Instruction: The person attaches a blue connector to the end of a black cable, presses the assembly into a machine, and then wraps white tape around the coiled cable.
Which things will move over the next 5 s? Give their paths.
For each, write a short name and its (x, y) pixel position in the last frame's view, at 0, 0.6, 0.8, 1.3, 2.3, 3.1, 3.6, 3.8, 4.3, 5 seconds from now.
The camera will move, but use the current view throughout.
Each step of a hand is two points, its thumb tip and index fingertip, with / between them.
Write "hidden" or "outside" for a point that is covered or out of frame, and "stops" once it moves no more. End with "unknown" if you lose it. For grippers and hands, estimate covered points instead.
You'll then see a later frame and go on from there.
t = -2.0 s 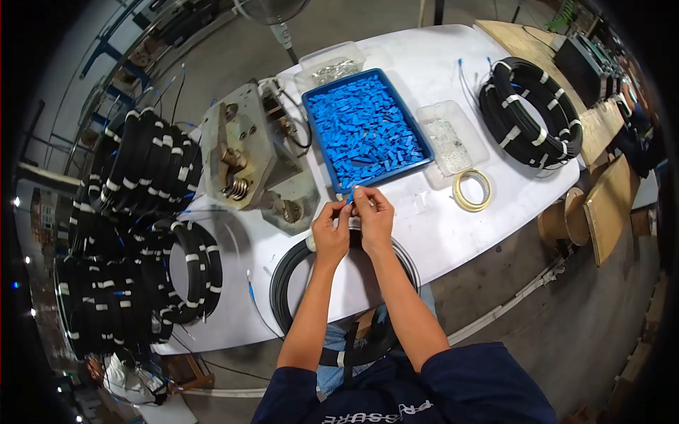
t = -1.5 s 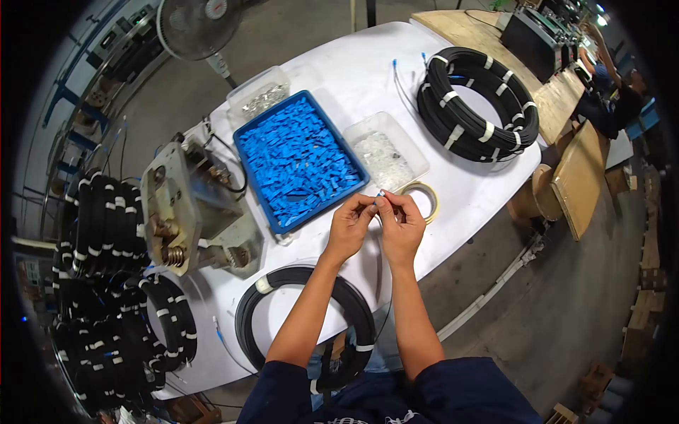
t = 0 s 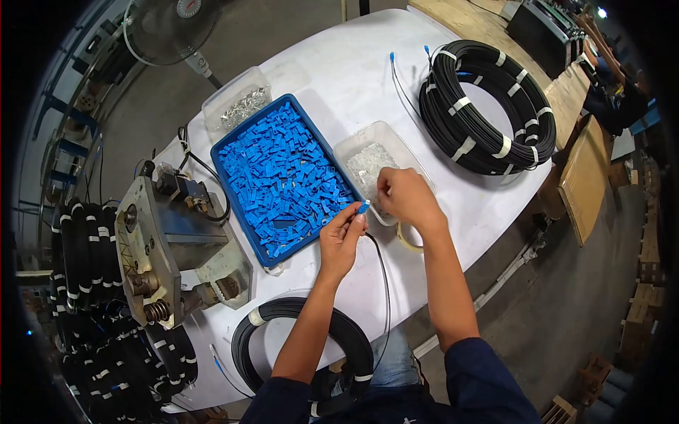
coiled black cable with white tape: (302, 355) (300, 354) (299, 355) (298, 355) (296, 354) (297, 359) (294, 370) stops
blue connector: (363, 208) (363, 210) (364, 212) (362, 213) (338, 205) (338, 207) (233, 259) (230, 292) (221, 322) (229, 340)
left hand: (359, 218)/(362, 203) (358, 216)/(362, 205) (361, 220)/(367, 209) (359, 219)/(369, 211) (327, 216)/(346, 214) (331, 215)/(347, 229) (234, 263)/(253, 262) (235, 293)/(247, 290) (228, 320)/(230, 316) (249, 351)/(229, 338)
right hand: (386, 193)/(382, 188) (376, 207)/(373, 198) (375, 206)/(372, 199) (375, 206)/(368, 199) (341, 214)/(342, 192) (343, 218)/(342, 195) (310, 284)/(307, 266) (302, 292)/(294, 285) (270, 313)/(275, 301) (279, 326)/(274, 307)

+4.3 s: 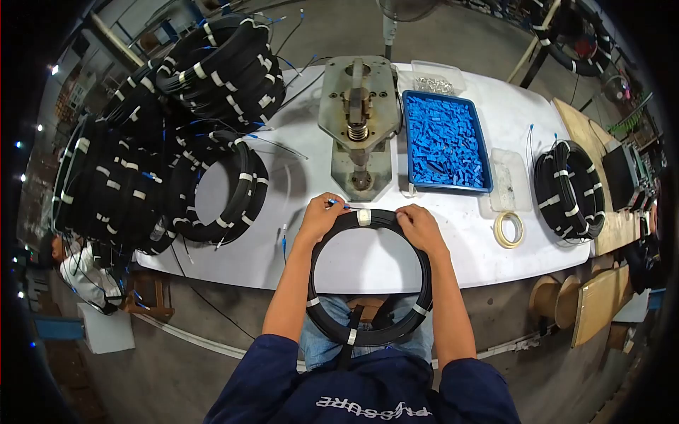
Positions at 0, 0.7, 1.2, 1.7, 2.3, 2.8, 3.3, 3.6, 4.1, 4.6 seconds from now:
coiled black cable with white tape: (369, 277) (365, 279) (354, 278) (351, 280) (342, 268) (344, 267) (343, 267) (341, 266) (350, 276) (352, 275)
blue connector: (331, 201) (332, 218) (373, 210) (384, 216) (406, 231) (401, 222) hidden hidden hidden hidden
left hand: (341, 203)/(344, 202) (342, 238)/(332, 216) (358, 226)/(364, 205) (368, 230)/(376, 206) (384, 242)/(406, 224) (337, 194)/(337, 193) (342, 196)/(339, 192) (340, 192)/(337, 190) (322, 209)/(320, 209) (353, 193)/(353, 189)
right hand: (395, 216)/(398, 213) (385, 234)/(392, 217) (399, 258)/(414, 244) (387, 240)/(393, 217) (393, 250)/(413, 230) (391, 245)/(405, 223) (378, 219)/(397, 194) (380, 200)/(380, 199) (364, 195)/(364, 191) (368, 190)/(371, 188)

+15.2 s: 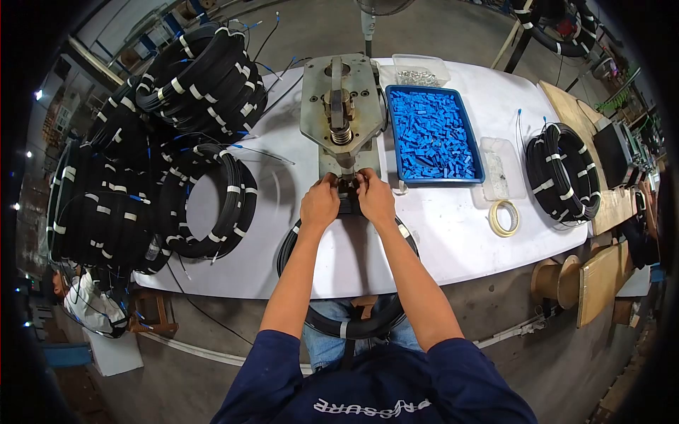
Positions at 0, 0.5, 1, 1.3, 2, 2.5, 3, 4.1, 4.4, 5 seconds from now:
coiled black cable with white tape: (347, 270) (347, 270) (347, 270) (346, 270) (347, 270) (347, 270) (347, 270) (347, 271) (348, 271) (391, 276)
left hand: (331, 186)/(333, 182) (333, 185)/(333, 182) (333, 186)/(333, 183) (331, 186)/(332, 182) (331, 186)/(332, 182) (331, 186)/(332, 181) (331, 186)/(332, 180) (331, 186)/(332, 180) (333, 187)/(332, 185) (389, 196)/(388, 194)

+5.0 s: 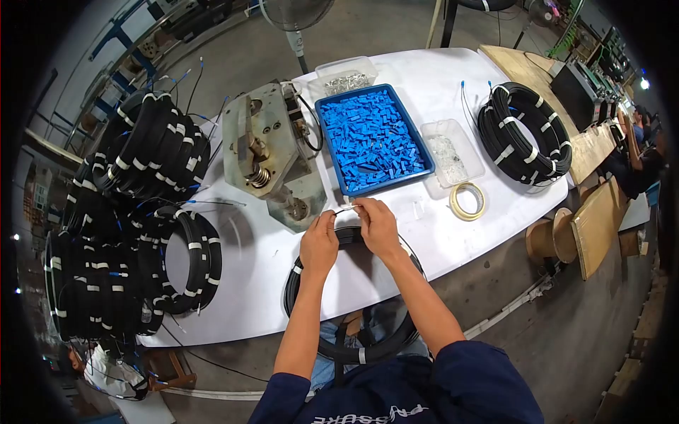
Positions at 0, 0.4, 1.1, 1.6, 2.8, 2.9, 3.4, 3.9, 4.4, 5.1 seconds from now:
coiled black cable with white tape: (354, 294) (373, 275) (371, 264) (373, 268) stops
blue connector: hidden hidden (360, 171) (357, 178) (354, 186) (354, 185) (352, 184) (344, 188) stops
left hand: (332, 217)/(332, 215) (348, 192)/(350, 189) (331, 186)/(335, 181) (338, 188)/(339, 184) (334, 191)/(335, 190) (335, 191)/(335, 191) (340, 191)/(338, 193) (335, 193)/(336, 193) (331, 197)/(335, 192) (330, 195)/(334, 194)
right hand: (358, 209)/(357, 205) (368, 186)/(367, 182) (352, 168)/(354, 166) (358, 182)/(357, 174) (357, 192)/(358, 182) (357, 191)/(358, 181) (356, 187)/(356, 178) (345, 194)/(345, 184) (341, 194)/(343, 182) (339, 191)/(343, 190)

